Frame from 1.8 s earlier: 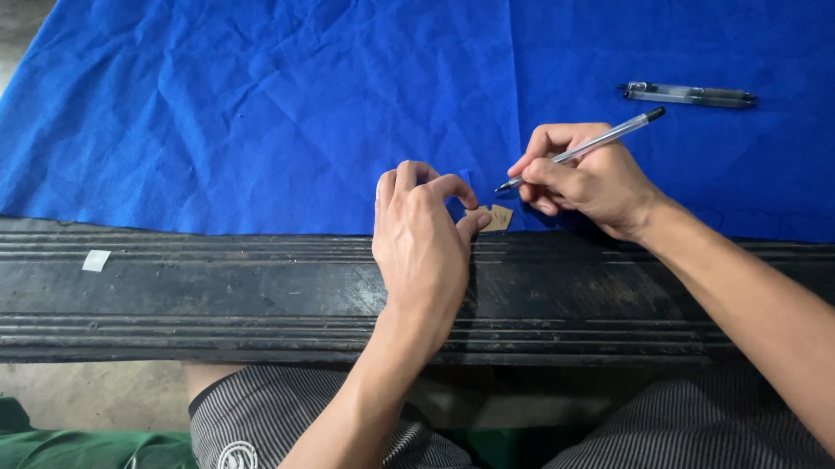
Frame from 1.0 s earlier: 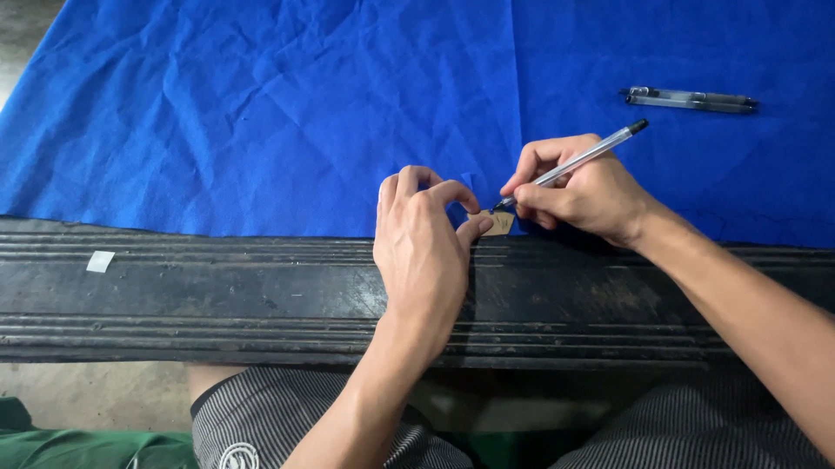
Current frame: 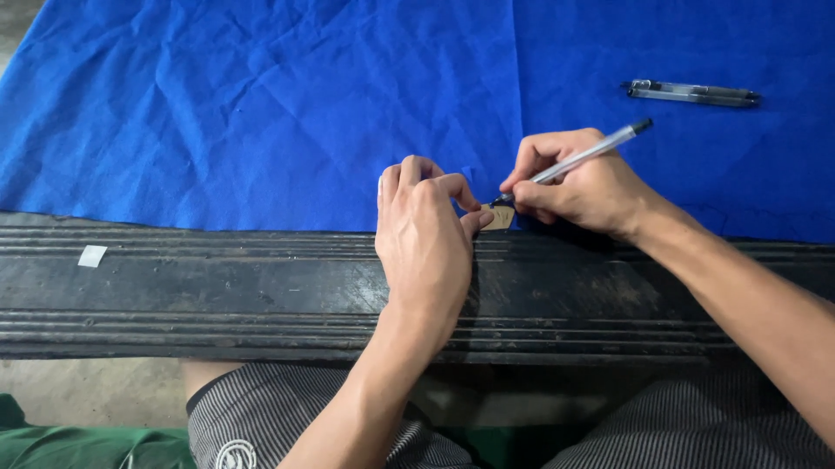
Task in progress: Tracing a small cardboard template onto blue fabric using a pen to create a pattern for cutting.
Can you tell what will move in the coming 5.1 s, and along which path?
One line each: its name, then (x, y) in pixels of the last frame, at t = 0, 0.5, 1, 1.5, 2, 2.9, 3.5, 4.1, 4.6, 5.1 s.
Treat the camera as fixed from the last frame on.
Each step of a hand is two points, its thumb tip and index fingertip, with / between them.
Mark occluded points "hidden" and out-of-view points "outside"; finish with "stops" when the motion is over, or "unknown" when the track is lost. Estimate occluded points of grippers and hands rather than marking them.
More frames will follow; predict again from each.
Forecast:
clear ballpoint pen with black ends: (573, 162) (578, 164) (572, 163) (575, 164) (578, 164) (524, 122) (517, 121) (506, 123) (511, 120) (558, 131)
right hand: (513, 200)/(510, 193) (517, 203)/(512, 197) (511, 200)/(510, 194) (515, 202)/(511, 197) (518, 204)/(513, 197) (498, 185)/(499, 188) (496, 182)/(494, 186) (494, 184)/(494, 190) (496, 179)/(496, 184) (507, 178)/(513, 183)

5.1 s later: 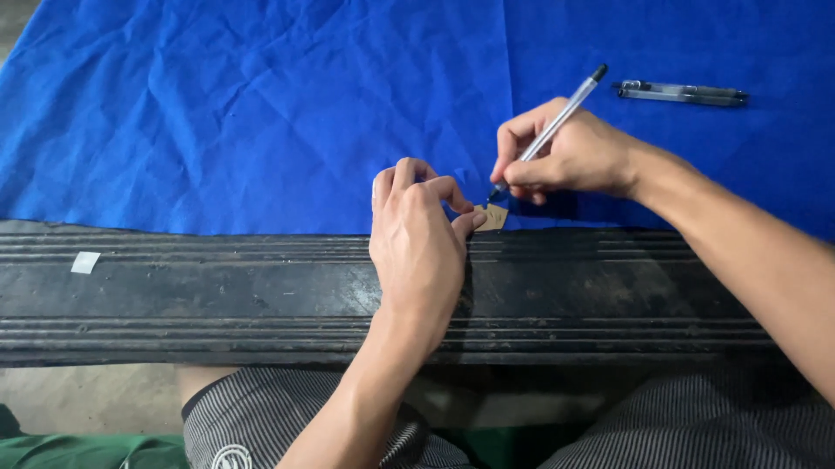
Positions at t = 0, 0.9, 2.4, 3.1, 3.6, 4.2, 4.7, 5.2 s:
clear ballpoint pen with black ends: (548, 133) (556, 137) (584, 210) (501, 264) (481, 269) (483, 272) (472, 288) (469, 290)
small brown cardboard template: (489, 218) (489, 219) (484, 222) (465, 215) (463, 213) hidden hidden hidden
left hand: (483, 215)/(466, 216) (481, 217)/(465, 217) (475, 210)/(481, 171) (493, 217)/(467, 177) (474, 203)/(476, 185) (470, 203)/(476, 189) (477, 209)/(464, 187) (483, 209)/(475, 189)
right hand: (499, 180)/(504, 184) (508, 183)/(519, 189) (518, 190)/(508, 183) (466, 232)/(473, 245) (460, 231)/(464, 244) (459, 234)/(462, 242) (467, 238)/(455, 235) (466, 242)/(463, 251)

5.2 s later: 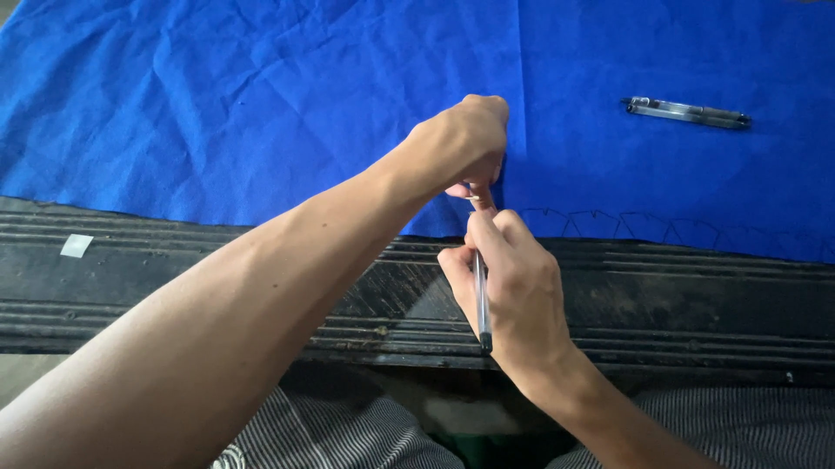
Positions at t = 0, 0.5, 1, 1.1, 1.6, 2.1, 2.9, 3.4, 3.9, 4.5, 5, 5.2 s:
clear ballpoint pen with black ends: (480, 292) (481, 284) (487, 289) (482, 284) (495, 291) (512, 298) (505, 285) (508, 293) (592, 266) (628, 207) (571, 189) (558, 184)
small brown cardboard template: hidden hidden hidden hidden (478, 219) (482, 225) (480, 222) (482, 223) (497, 224) (496, 256) (489, 257) (489, 257)
left hand: (492, 213)/(487, 192) (481, 208)/(477, 185) (496, 213)/(484, 189) (485, 210)/(477, 190) (492, 214)/(480, 191) (505, 214)/(479, 191) (500, 219)/(483, 191) (504, 216)/(487, 182) (487, 225)/(491, 216) (479, 264)/(484, 266) (469, 225)/(465, 220) (469, 227)/(466, 221)
right hand: (479, 244)/(477, 252) (474, 236)/(473, 244) (482, 240)/(469, 216) (479, 238)/(474, 245) (484, 238)/(485, 254) (495, 246)/(504, 270) (486, 239)/(495, 261) (491, 242)/(502, 268) (548, 217)/(551, 228) (555, 195)/(549, 187) (499, 209)/(501, 209) (489, 207)/(494, 207)

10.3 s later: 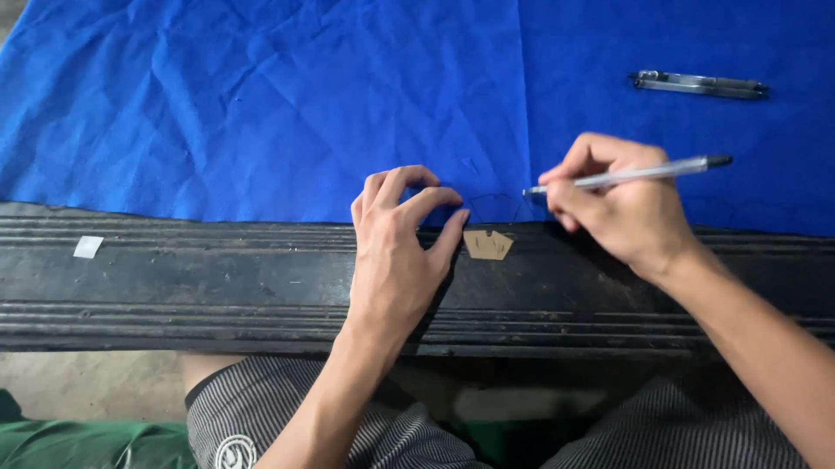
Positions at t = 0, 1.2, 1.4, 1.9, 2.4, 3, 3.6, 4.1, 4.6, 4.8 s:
clear ballpoint pen with black ends: (629, 176) (618, 193) (619, 193) (618, 195) (618, 196) (616, 194) (631, 187) (596, 178) (589, 182) (589, 179)
left hand: (465, 211)/(463, 202) (462, 208)/(466, 185) stops
right hand: (545, 187)/(549, 191) (531, 201)/(544, 204) (531, 201)/(547, 203) (532, 205)/(550, 206) (531, 202)/(549, 206) (532, 208)/(545, 204) (542, 191)/(553, 196) (515, 186)/(520, 186) (506, 191)/(521, 191) (504, 195)/(523, 194)

